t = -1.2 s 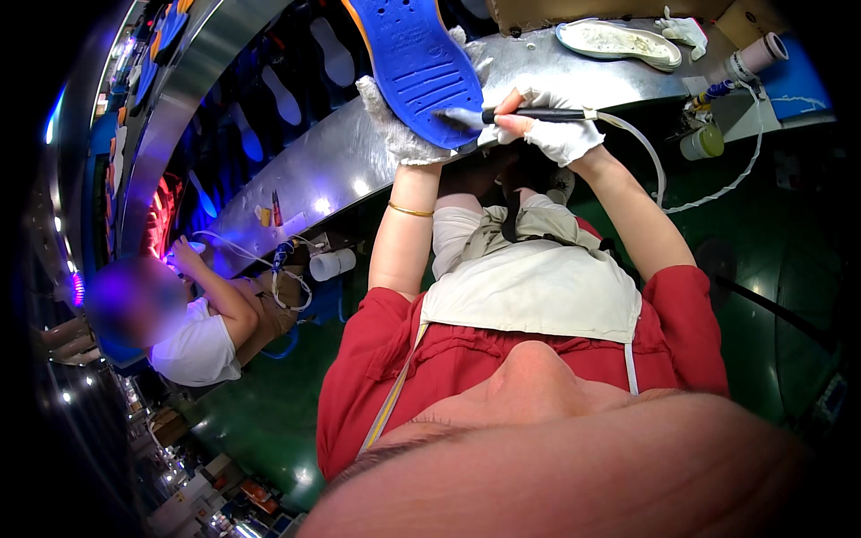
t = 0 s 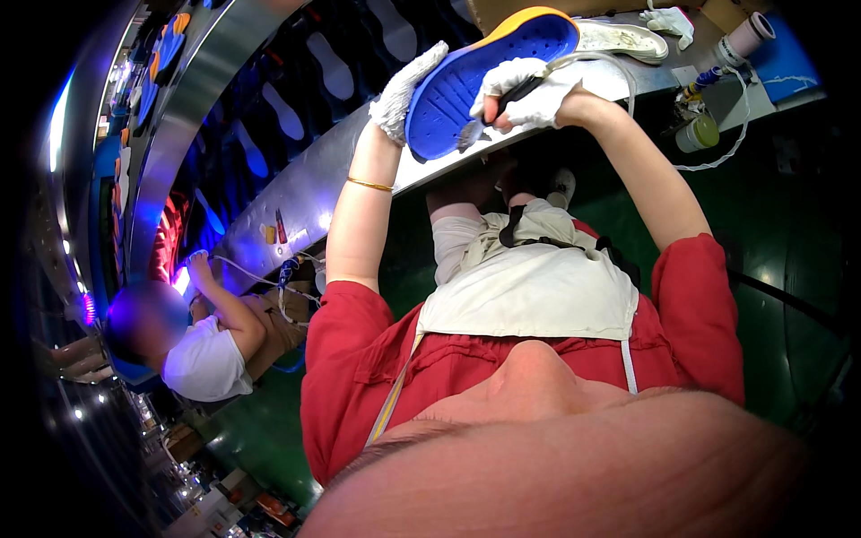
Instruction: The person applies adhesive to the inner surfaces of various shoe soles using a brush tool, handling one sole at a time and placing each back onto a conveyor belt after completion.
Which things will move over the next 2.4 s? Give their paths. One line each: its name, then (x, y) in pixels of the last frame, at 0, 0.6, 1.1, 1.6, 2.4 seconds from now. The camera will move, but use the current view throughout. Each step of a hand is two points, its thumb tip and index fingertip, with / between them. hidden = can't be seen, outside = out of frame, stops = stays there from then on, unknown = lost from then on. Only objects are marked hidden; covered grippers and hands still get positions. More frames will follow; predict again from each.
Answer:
blue and orange shoe sole: (474, 74) (438, 57) (446, 86) (440, 80) outside
black glue brush with hose: (509, 98) (515, 117) (503, 37) (512, 46) (587, 43)
left hand: (438, 49)/(468, 62) (391, 79)/(437, 59) (387, 97)/(451, 65) (389, 95)/(440, 72) outside
right hand: (506, 125)/(494, 115) (484, 125)/(485, 121) (481, 49)/(479, 41) (492, 68)/(491, 56) (564, 54)/(563, 38)

